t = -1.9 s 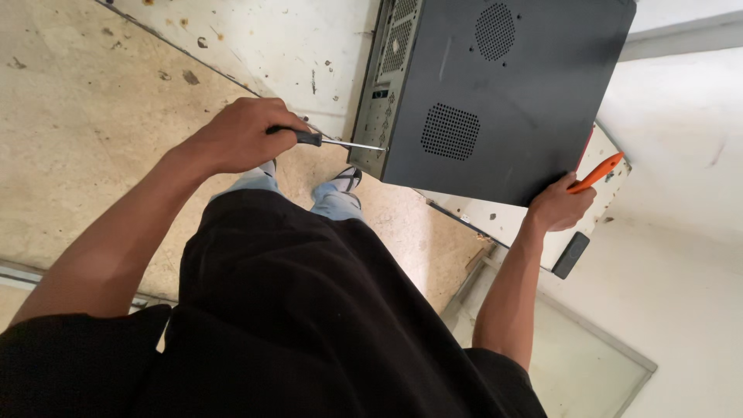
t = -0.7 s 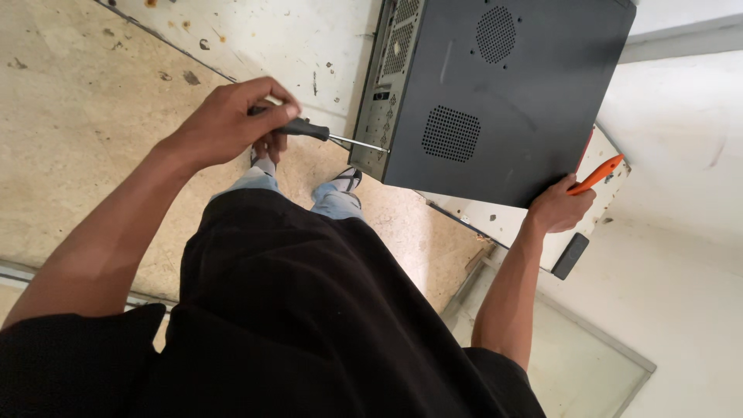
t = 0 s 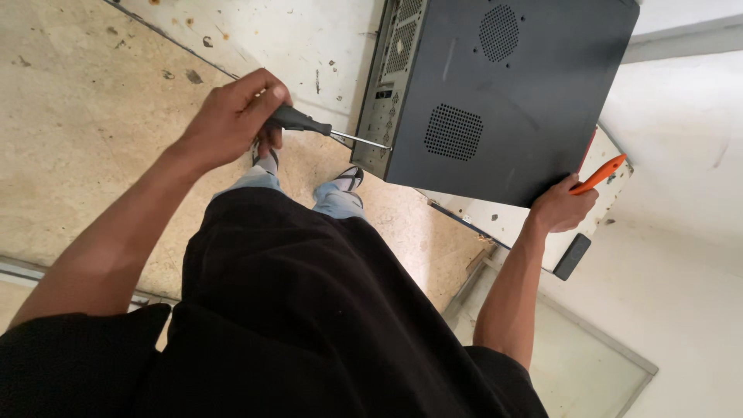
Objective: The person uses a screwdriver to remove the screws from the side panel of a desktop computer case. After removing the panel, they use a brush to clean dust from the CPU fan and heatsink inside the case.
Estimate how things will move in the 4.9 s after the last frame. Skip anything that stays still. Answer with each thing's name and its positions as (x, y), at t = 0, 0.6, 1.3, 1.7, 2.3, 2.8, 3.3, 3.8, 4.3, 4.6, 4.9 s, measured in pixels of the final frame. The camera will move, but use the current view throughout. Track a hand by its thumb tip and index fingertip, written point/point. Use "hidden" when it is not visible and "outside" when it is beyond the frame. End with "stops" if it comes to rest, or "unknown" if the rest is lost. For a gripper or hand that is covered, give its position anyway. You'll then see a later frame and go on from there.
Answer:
black-handled screwdriver: (322, 129) (326, 125) (327, 130) (332, 138) (301, 120) (325, 42) stops
black desktop computer case: (503, 93) (495, 96) (491, 102) (499, 97) (511, 88) (502, 84) (500, 85) (496, 86) (497, 82) (497, 81) (494, 76)
left hand: (284, 94)/(289, 109) (290, 99)/(292, 108) (294, 95)/(291, 133) (296, 117)/(299, 106) (265, 87)/(270, 119) (312, 48)/(288, 58) (387, 157)/(393, 132) (397, 151)/(393, 143) (392, 152)/(388, 143) (380, 129)/(376, 127) (313, 10)/(308, 2)
right hand: (581, 178)/(572, 194) (578, 176)/(579, 189) (578, 179)/(579, 193) (575, 178)/(579, 192) (573, 179)/(579, 193) (565, 176)/(573, 190) (573, 175)/(578, 189) stops

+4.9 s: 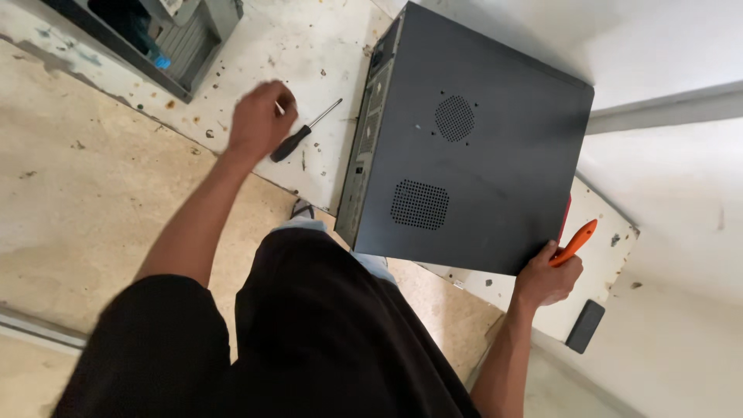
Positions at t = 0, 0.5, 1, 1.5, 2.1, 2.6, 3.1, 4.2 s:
black-handled screwdriver: (305, 130) (305, 130) (305, 130) (306, 129) (315, 72) (339, 41) (337, 41) (335, 32)
left hand: (294, 108)/(290, 102) (275, 102)/(275, 98) (273, 108)/(272, 96) (300, 129)/(292, 115) (310, 84)/(314, 61) (328, 51)/(336, 28) (326, 48)/(332, 24) (321, 39)/(333, 17)

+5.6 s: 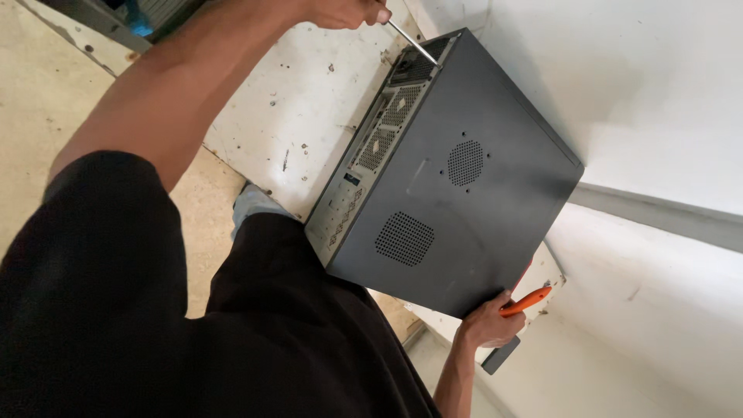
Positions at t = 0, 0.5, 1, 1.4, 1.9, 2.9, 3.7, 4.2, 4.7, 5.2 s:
black-handled screwdriver: (392, 24) (403, 23) (399, 21) (435, 22) (484, 36) (377, 103) (386, 85) (386, 83) (400, 78) (396, 84)
orange-handled brush: (525, 303) (523, 304) (525, 303) (525, 297) (521, 290) (530, 230) (532, 203) stops
black desktop computer case: (449, 185) (450, 182) (450, 183) (461, 170) (474, 171) (442, 226) (447, 222) stops
left hand: (384, 16)/(360, 13) (404, 18)/(396, 21) (417, 3)/(377, 13) (430, 27)/(414, 23) (478, 68)/(493, 36) (371, 105)/(366, 100) (376, 94)/(385, 83) (377, 93)/(386, 82) (401, 77)/(353, 78) (390, 83)/(346, 75)
right hand: (510, 296)/(499, 312) (508, 295)/(502, 308) (512, 293)/(503, 311) (510, 289)/(501, 310) (512, 287)/(510, 300) (519, 238)/(534, 235) (523, 211)/(532, 205) (523, 210)/(533, 204) (523, 209)/(532, 207) (525, 205)/(528, 212)

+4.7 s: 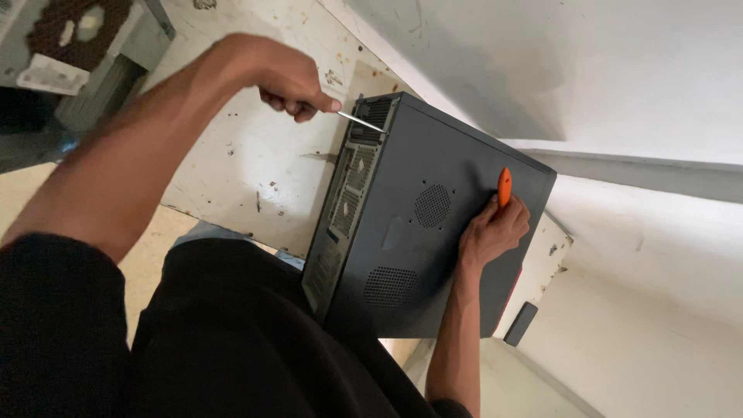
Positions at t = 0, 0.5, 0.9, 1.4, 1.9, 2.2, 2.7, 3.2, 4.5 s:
black-handled screwdriver: (338, 113) (339, 115) (342, 114) (345, 106) (335, 111) (349, 104) (344, 105) (334, 96) (344, 107)
orange-handled brush: (505, 192) (505, 189) (449, 82) (446, 84) (445, 93) stops
black desktop computer case: (427, 229) (431, 226) (431, 227) (437, 223) (437, 222) (434, 224) (443, 223) stops
left hand: (339, 112)/(292, 125) (334, 115)/(287, 120) (336, 112)/(293, 119) (349, 103)/(303, 117) (335, 118)/(294, 116) (352, 103)/(303, 94) (337, 113)/(332, 99) (353, 97)/(327, 103) (335, 118)/(324, 106)
right hand: (498, 200)/(507, 197) (500, 197)/(504, 202) (447, 95)/(444, 85) (447, 91)/(439, 86) (443, 92)/(439, 87) (442, 94)/(436, 90) (448, 92)/(442, 91) stops

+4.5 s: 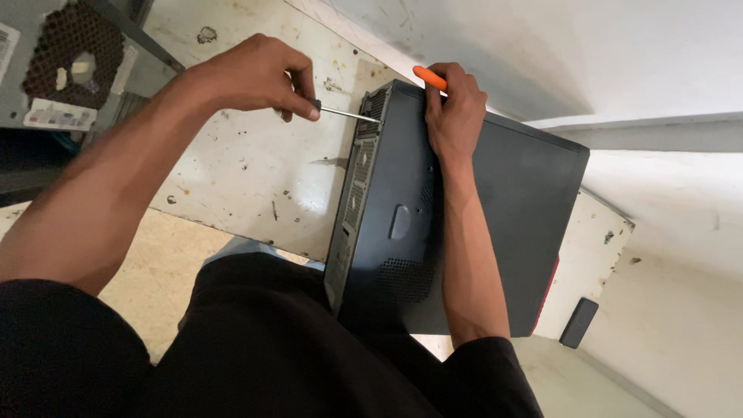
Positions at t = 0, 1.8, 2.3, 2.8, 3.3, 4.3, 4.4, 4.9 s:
black-handled screwdriver: (322, 108) (312, 116) (295, 92) (314, 115) (318, 114) (224, 133) (220, 142) (220, 142)
black desktop computer case: (447, 215) hidden hidden (458, 224) (460, 224) (450, 221) stops
left hand: (314, 119)/(302, 109) (301, 105)/(301, 110) (288, 89)/(281, 98) (297, 115)/(301, 107) (301, 110)/(297, 118) (248, 140)/(232, 126) (292, 135)/(288, 121) (380, 124)/(377, 122)

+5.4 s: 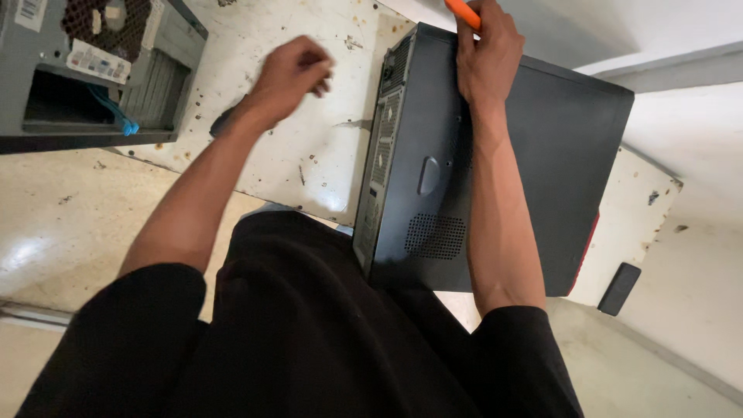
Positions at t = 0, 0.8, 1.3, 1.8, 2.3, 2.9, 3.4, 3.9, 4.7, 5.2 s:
orange-handled brush: (467, 15) (466, 12) (468, 12) (576, 144) (585, 254) (572, 239) (606, 225) (561, 211) (602, 219) (575, 222)
black desktop computer case: (488, 166) (483, 165) (481, 164) (488, 175) (508, 182) (501, 189) (500, 187) (499, 184) (495, 184) (515, 194)
left hand: (328, 69)/(328, 67) (258, 132)/(260, 127) (259, 134)/(264, 127) (338, 166)/(341, 155) (409, 187)/(398, 159) (397, 188)/(385, 168) (415, 198)/(392, 180) (401, 191)/(386, 178) (406, 191)/(387, 176) (418, 192)/(403, 171)
right hand: (463, 15)/(463, 17) (460, 10)/(460, 8) (465, 11)/(465, 10) (566, 152)/(569, 128) (571, 251)/(592, 248) (560, 250)/(573, 247) (585, 238)/(579, 246) (541, 225)/(532, 234) (586, 235)/(585, 243) (562, 235)/(550, 236)

